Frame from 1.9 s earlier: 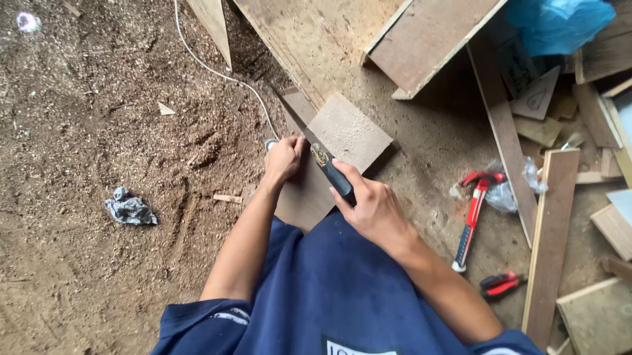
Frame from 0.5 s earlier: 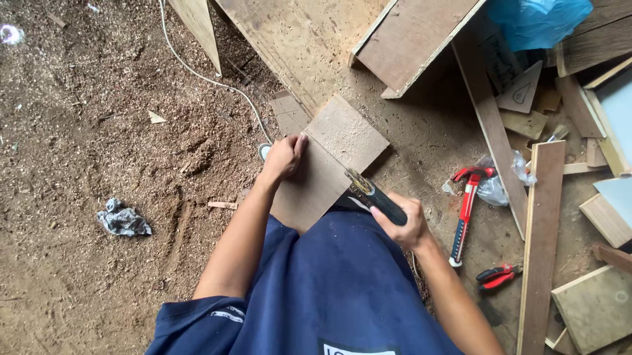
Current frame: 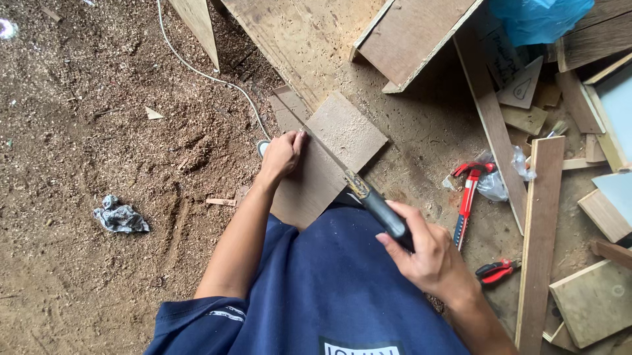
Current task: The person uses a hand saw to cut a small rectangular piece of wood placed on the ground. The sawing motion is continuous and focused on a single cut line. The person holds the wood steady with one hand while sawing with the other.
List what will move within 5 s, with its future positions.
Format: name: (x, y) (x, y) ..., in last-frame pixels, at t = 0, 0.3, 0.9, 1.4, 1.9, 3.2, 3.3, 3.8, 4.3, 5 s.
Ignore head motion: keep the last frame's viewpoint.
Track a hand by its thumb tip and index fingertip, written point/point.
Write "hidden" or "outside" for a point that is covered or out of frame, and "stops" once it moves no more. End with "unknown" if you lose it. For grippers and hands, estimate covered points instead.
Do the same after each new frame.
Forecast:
hand saw with black handle: (352, 177) (334, 168) (329, 171) (350, 184) (322, 168) (304, 148) (310, 154) (334, 161) (347, 174) (351, 196)
left hand: (303, 133)/(300, 144) (304, 134)/(302, 144) (297, 132)/(295, 144) (296, 133)/(295, 144) (296, 134)/(296, 140) (296, 138)/(296, 143) (300, 138)/(298, 142) (302, 138)/(296, 150) (301, 137)/(297, 144) (291, 135)/(288, 151)
right hand: (382, 238)/(393, 206) (346, 206)/(354, 171) (351, 223)/(355, 186) (378, 244)/(384, 202) (342, 211)/(344, 177) (325, 187)/(327, 158) (331, 195)/(332, 165) (356, 193)/(368, 173) (366, 204)/(369, 199) (393, 268)/(397, 224)

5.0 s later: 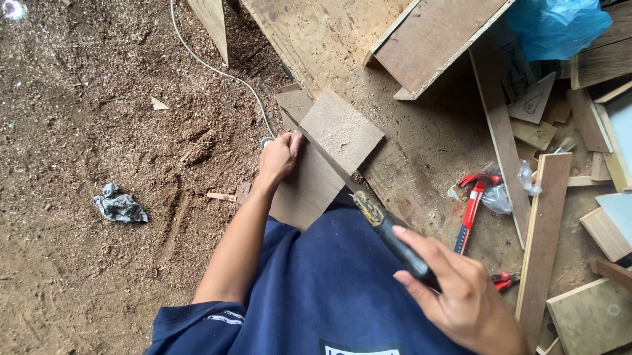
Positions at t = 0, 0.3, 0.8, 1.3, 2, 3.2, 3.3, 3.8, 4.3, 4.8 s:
hand saw with black handle: (361, 200) (313, 158) (354, 190) (361, 199) (359, 194) (368, 196) (369, 200) (356, 187) (331, 171) (308, 154)
right hand: (399, 276)/(406, 232) (327, 191)/(331, 162) (380, 251)/(385, 214) (389, 263)/(394, 223) (388, 255)/(396, 218) (400, 258)/(406, 223) (398, 259)/(406, 223) (388, 249)/(393, 213) (355, 215)/(358, 187) (319, 185)/(322, 160)

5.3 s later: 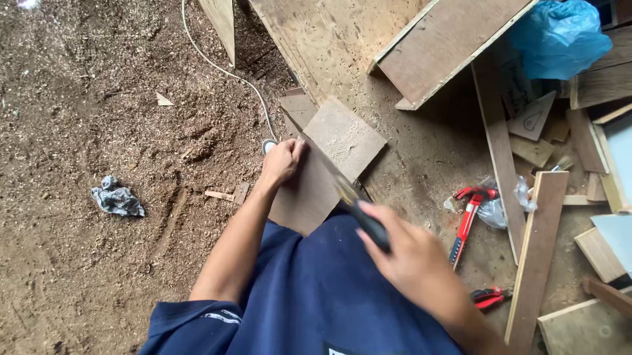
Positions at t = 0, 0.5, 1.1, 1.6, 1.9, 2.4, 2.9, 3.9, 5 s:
hand saw with black handle: (343, 185) (363, 206) (358, 196) (322, 154) (343, 164) (355, 177) (351, 176) (353, 196) (314, 157)
small rectangular plywood board: (322, 165) (321, 167) (321, 162) (321, 161) (335, 168) (333, 170) (325, 166) (325, 170) (322, 165)
left hand: (302, 142)/(298, 154) (304, 142)/(301, 147) (300, 138)/(299, 144) (300, 139)/(297, 145) (317, 145)/(315, 146) (314, 141)/(309, 149) (306, 140)/(302, 148) (304, 139)/(300, 148) (300, 142)/(298, 151)
right hand: (361, 236)/(366, 201) (397, 273)/(403, 237) (383, 257)/(389, 221) (335, 191)/(340, 165) (357, 209)/(365, 183) (371, 215)/(376, 185) (372, 216)/(379, 185) (380, 250)/(382, 218) (326, 195)/(329, 170)

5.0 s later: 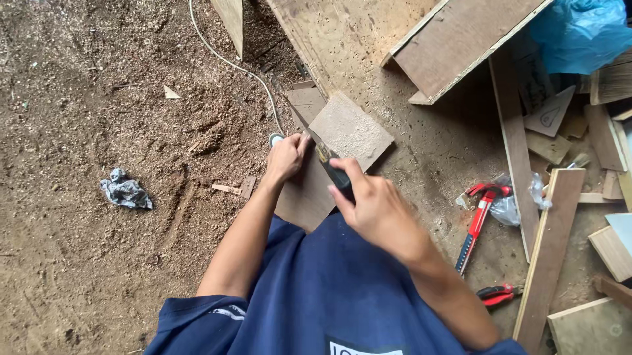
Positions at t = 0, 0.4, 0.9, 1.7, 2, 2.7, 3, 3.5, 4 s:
hand saw with black handle: (322, 151) (370, 203) (364, 189) (376, 204) (315, 144) (319, 142) (379, 210) (333, 158) (346, 157)
right hand: (333, 190)/(337, 165) (396, 273)/(403, 229) (391, 252)/(396, 214) (404, 263)/(409, 223) (330, 184)/(333, 158) (333, 182)/(336, 154) (408, 275)/(413, 232) (346, 195)/(350, 166) (366, 198)/(379, 179)

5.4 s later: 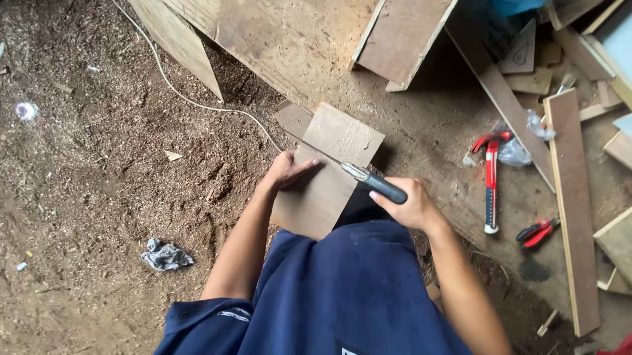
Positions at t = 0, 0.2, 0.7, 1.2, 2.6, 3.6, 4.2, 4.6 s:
hand saw with black handle: (350, 169) (351, 169) (352, 162) (350, 154) (362, 191) (357, 189) (364, 189) (363, 186)
small rectangular plywood board: (325, 171) (325, 170) (326, 167) (317, 166) (323, 199) (313, 194) (318, 200) (321, 200)
left hand: (313, 162)/(310, 158) (314, 157)/(304, 150) (315, 151)/(304, 151) (312, 145)/(302, 148) (322, 178)/(316, 179) (311, 173)/(302, 174) (316, 175)/(304, 177) (319, 174)/(309, 180)
right hand: (373, 195)/(383, 196) (373, 198)/(381, 198) (373, 191)/(378, 186) (374, 185)/(383, 187) (381, 217)/(389, 217) (375, 220)/(381, 224) (372, 212)/(383, 210) (377, 206)/(384, 208)

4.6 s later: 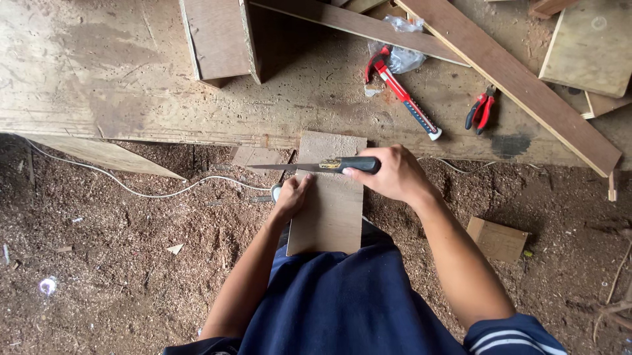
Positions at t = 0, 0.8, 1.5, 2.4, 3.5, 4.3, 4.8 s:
hand saw with black handle: (324, 166) (334, 168) (354, 167) (362, 167) (362, 167) (342, 165) (322, 169)
small rectangular plywood board: (329, 192) (332, 189) (329, 187) (331, 186) (331, 186) (326, 186) (301, 183)
left hand: (310, 174)/(310, 183) (313, 171)/(311, 183) (312, 170)/(312, 178) (313, 169)/(307, 184) (314, 171)/(309, 183) (308, 172)/(304, 180) (282, 166)/(278, 182)
right hand: (346, 174)/(358, 169) (365, 180)/(376, 177) (403, 167)/(398, 176) (418, 169)/(417, 181) (416, 167)/(419, 178) (375, 168)/(403, 175) (342, 180)/(362, 177)

